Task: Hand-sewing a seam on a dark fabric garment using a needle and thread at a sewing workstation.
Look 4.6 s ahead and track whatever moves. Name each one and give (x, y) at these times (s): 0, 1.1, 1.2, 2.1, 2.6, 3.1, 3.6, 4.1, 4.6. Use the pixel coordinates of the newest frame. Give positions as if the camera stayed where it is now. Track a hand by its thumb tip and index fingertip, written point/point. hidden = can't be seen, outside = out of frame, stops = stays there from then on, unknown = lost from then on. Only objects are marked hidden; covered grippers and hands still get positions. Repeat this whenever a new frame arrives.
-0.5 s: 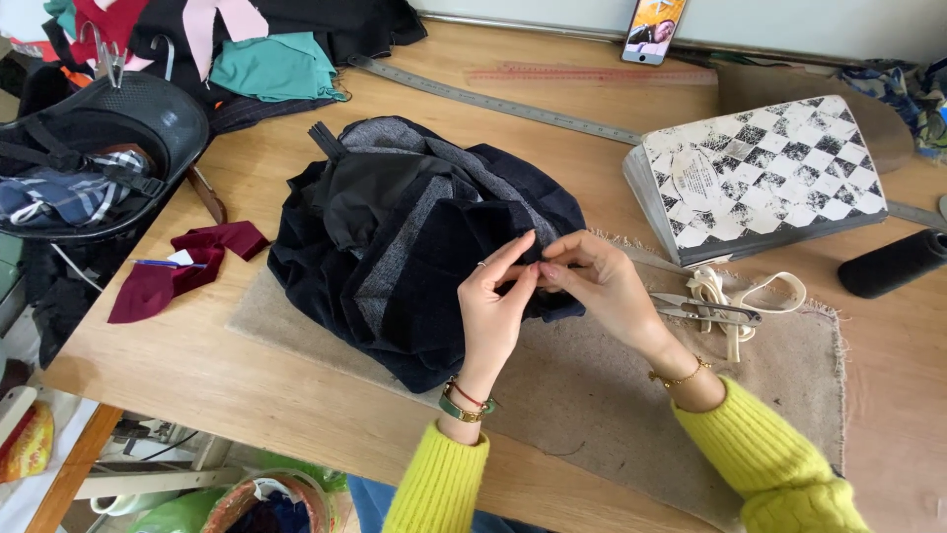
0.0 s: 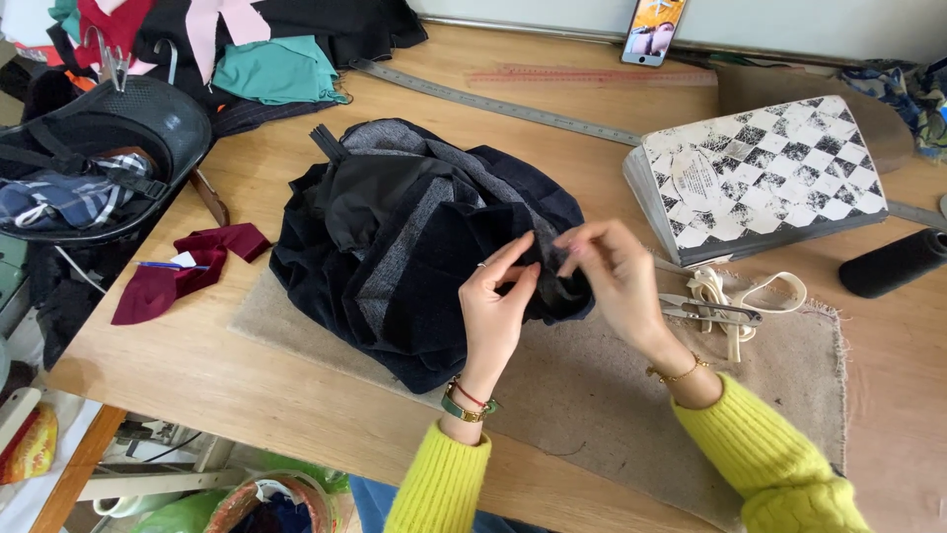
dark navy garment with grey lining: (432, 252) (436, 253) (435, 255) (433, 250) (406, 261) (411, 256) stops
sewing needle with thread: (559, 249) (613, 217) (590, 237) hidden hidden (600, 230) (594, 221) (532, 261) (529, 263)
left hand: (535, 267)/(530, 234) (528, 266)/(532, 253) (522, 266)/(511, 233) (489, 191)/(547, 16) (475, 227)/(462, 188) (501, 251)/(486, 216) (504, 256)/(493, 231) (518, 264)/(504, 235) (519, 264)/(506, 234)
right hand: (577, 242)/(572, 244) (624, 213)/(616, 215) (593, 237)/(584, 237) (599, 479)/(597, 475) (509, 356)/(514, 352) (610, 229)/(604, 229) (604, 227)/(603, 220) (546, 275)/(542, 261) (544, 278)/(536, 263)

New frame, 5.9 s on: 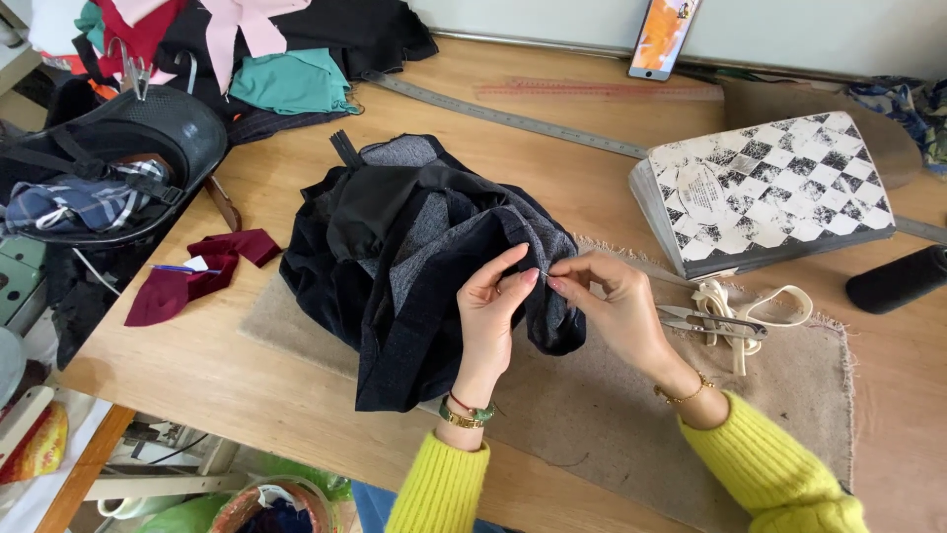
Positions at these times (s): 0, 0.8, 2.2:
sewing needle with thread: (545, 272) (563, 263) (537, 274)
right hand: (553, 283)/(550, 267) (591, 257)/(583, 259) (545, 293)/(536, 284)

